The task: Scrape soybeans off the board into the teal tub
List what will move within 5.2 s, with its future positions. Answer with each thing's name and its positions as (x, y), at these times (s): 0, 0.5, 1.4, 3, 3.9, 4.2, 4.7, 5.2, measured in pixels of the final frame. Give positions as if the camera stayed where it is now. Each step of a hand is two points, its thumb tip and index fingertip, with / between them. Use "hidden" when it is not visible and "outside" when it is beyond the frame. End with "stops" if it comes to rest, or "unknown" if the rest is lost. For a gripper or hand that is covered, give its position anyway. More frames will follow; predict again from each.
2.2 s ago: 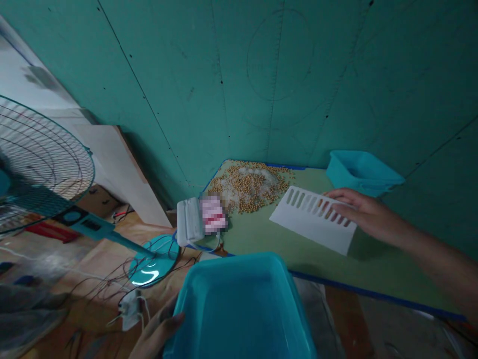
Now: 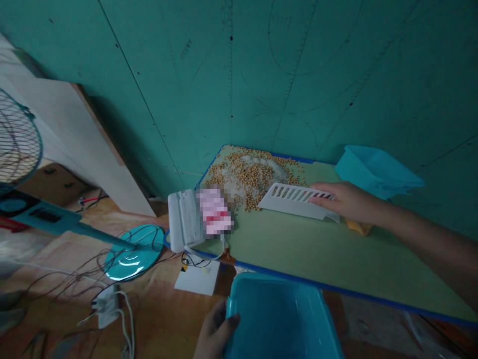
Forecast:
teal plastic tub: (281, 323) (284, 320) (276, 308) (283, 317) (277, 317) stops
white slotted plastic scraper: (300, 201) (296, 205) (298, 238) (303, 279) (283, 204) (279, 205) (278, 207) (282, 211)
left hand: (238, 311)/(240, 308) (240, 296)/(239, 292) (235, 282)/(233, 278) (239, 286)/(242, 277) (234, 286)/(235, 285) (232, 288)/(234, 287) (231, 288)/(233, 280) (233, 286)/(232, 280)
right hand: (311, 200)/(303, 194) (308, 203)/(298, 197) (321, 238)/(306, 240) (348, 281)/(328, 282) (297, 204)/(286, 200) (293, 205)/(282, 200) (290, 206)/(280, 203) (303, 214)/(292, 212)

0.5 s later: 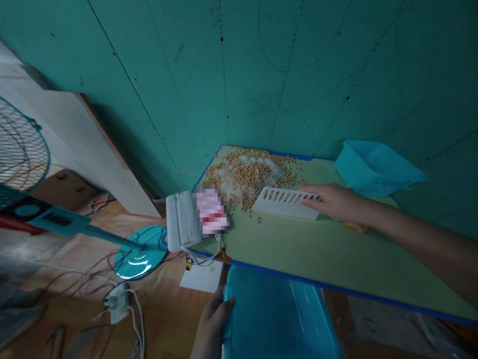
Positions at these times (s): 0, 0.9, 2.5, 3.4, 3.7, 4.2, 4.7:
teal plastic tub: (278, 317) (271, 306) (277, 314) (271, 314) stops
white slotted plastic scraper: (291, 203) (292, 236) (293, 278) (276, 203) (273, 204) (272, 206) (277, 210)
left hand: (236, 294)/(235, 290) (231, 280)/(229, 276) (235, 284)/(237, 276) (229, 285)/(231, 284) (229, 286)/(230, 285) (227, 286)/(229, 279) (229, 285)/(228, 278)
right hand: (302, 201)/(294, 195) (314, 237)/(299, 239) (336, 279)/(317, 280) (290, 203)/(280, 199) (286, 204)/(277, 199) (284, 205)/(275, 202) (296, 213)/(286, 211)

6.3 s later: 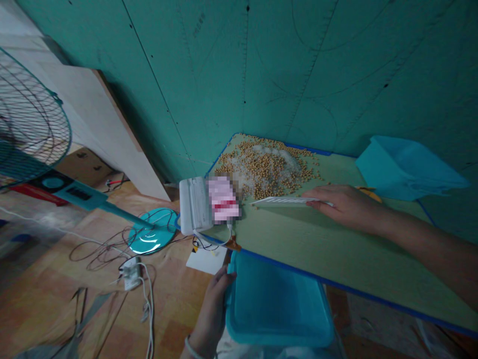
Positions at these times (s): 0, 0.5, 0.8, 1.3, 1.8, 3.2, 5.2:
white slotted plastic scraper: (292, 201) (289, 198) (291, 207) (290, 204) (293, 198) (308, 233) (308, 200)
right hand: (312, 203)/(300, 200) (306, 199)/(295, 197) (312, 210)/(301, 208) (313, 210)/(296, 207) (314, 204)/(300, 200) (347, 238)/(325, 237) (326, 203)/(315, 200)

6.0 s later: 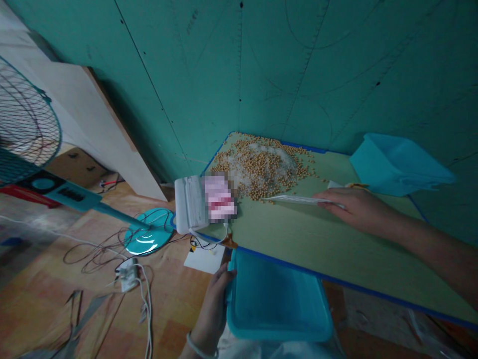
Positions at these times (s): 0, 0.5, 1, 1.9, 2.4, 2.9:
teal plastic tub: (278, 297) (279, 296) (277, 295) (263, 288) (277, 296) (275, 287)
white slotted plastic scraper: (303, 200) (303, 208) (300, 218) (302, 295) (302, 246) (282, 212)
right hand: (322, 204)/(311, 201) (326, 211)/(312, 208) (329, 221)/(310, 219) (350, 304)/(320, 299) (343, 259)/(318, 254) (305, 219)/(288, 216)

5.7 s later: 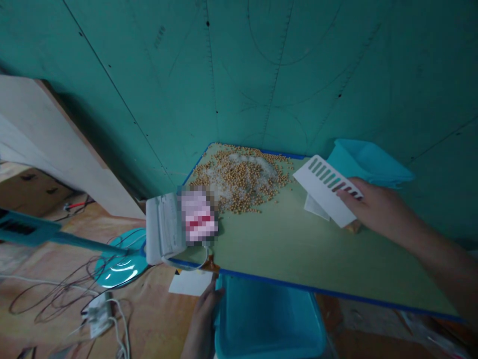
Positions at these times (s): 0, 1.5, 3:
white slotted plastic scraper: (329, 189) (317, 212) hidden
right hand: (338, 192)/(337, 189) (330, 216)/(327, 214) unknown

